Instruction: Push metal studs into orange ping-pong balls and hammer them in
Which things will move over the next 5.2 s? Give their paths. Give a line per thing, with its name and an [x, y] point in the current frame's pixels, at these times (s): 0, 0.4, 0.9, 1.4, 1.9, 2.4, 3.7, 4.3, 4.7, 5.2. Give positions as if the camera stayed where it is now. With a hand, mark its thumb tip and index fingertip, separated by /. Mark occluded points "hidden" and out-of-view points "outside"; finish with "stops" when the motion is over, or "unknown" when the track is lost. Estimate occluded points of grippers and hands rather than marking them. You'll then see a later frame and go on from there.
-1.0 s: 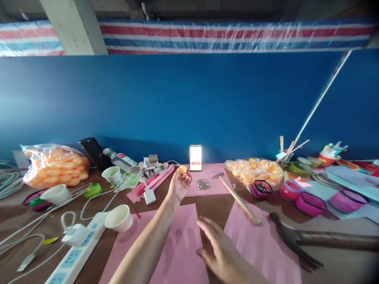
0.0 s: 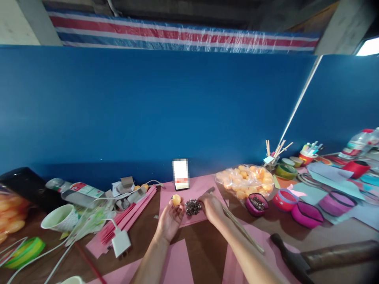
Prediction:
orange ping-pong ball with metal studs: [176, 200] [180, 200] [186, 203] [187, 202] [187, 203] stops
left hand: [173, 201]/[177, 198] [179, 204]/[177, 193] [183, 204]/[184, 195] [185, 206]/[184, 197] [187, 207]/[185, 197] stops

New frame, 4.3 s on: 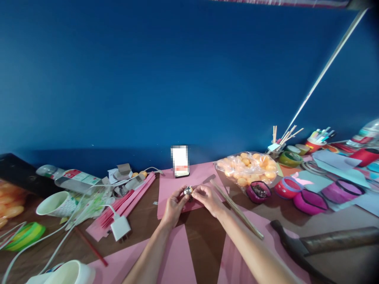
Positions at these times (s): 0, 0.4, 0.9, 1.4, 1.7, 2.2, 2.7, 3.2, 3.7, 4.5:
orange ping-pong ball with metal studs: [188, 191] [189, 191] [188, 193] [189, 191] [188, 191] [181, 187] [180, 189] [184, 189] stops
left hand: [189, 196]/[187, 185] [189, 195]/[188, 184] [187, 195]/[186, 185] [186, 194]/[184, 183] [185, 194]/[189, 189] [178, 189]/[180, 186] [176, 189]/[177, 181] [186, 194]/[182, 184] stops
right hand: [194, 193]/[194, 195] [193, 192]/[195, 189] [192, 195]/[191, 191] [191, 197]/[190, 186] [191, 196]/[190, 185] [201, 187]/[196, 185] [204, 184]/[200, 181] [200, 182]/[195, 177] [232, 165]/[225, 165] outside/[228, 243]

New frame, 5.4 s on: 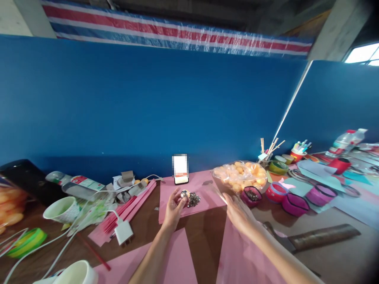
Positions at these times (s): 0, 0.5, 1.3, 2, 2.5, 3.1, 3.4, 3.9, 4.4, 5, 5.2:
small hammer with light wooden handle: [226, 201] [205, 206] [203, 206] [203, 207] [206, 205] [204, 205] [203, 206] [202, 210] [203, 205] [202, 208] [206, 203]
right hand: [231, 207]/[223, 195] [215, 217]/[207, 205] [211, 216]/[204, 204] [212, 218]/[204, 205] [213, 217]/[205, 204] [212, 218]/[204, 204] [212, 218]/[204, 204] [210, 220]/[203, 206] [212, 219]/[204, 204] [211, 220]/[203, 206] [214, 212]/[208, 200]

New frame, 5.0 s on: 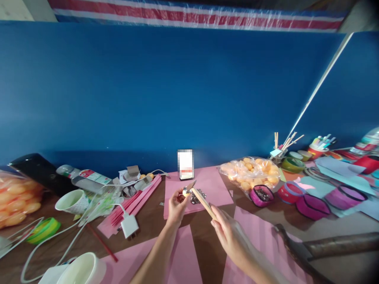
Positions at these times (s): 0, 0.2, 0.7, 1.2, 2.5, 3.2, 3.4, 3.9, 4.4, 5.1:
small hammer with light wooden handle: [207, 207] [211, 201] [229, 197] [242, 205] stops
left hand: [190, 195]/[186, 190] [188, 194]/[184, 189] [185, 192]/[183, 189] [183, 192]/[178, 183] [181, 191]/[179, 188] [183, 190]/[184, 188] [182, 192]/[184, 187] [184, 192]/[185, 185] [183, 191]/[185, 188] [186, 194]/[185, 185]
right hand: [216, 221]/[208, 205] [220, 213]/[213, 199] [234, 204]/[229, 191] [221, 203]/[215, 195] unknown

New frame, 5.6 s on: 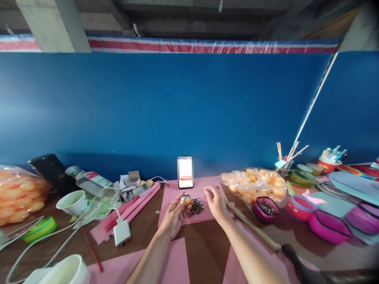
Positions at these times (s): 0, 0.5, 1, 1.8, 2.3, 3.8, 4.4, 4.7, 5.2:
right hand: [207, 191]/[204, 191] [197, 197]/[197, 199] [197, 198]/[196, 201] [197, 199]/[196, 202] [196, 200]/[196, 203] [195, 201]/[195, 205] stops

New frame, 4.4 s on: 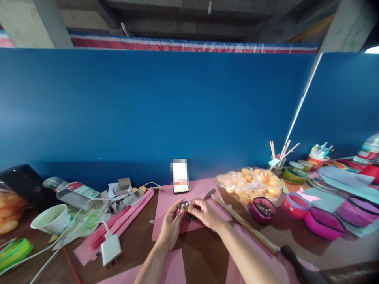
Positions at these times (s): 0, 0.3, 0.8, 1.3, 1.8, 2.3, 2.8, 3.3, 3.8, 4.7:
right hand: [190, 207]/[190, 210] [190, 208]/[190, 211] [189, 208]/[190, 210] [189, 208]/[190, 211] [189, 207]/[189, 210] [189, 207]/[189, 210] [188, 208]/[189, 210] [189, 208]/[190, 210] [189, 205]/[189, 205] [186, 212]/[185, 203]

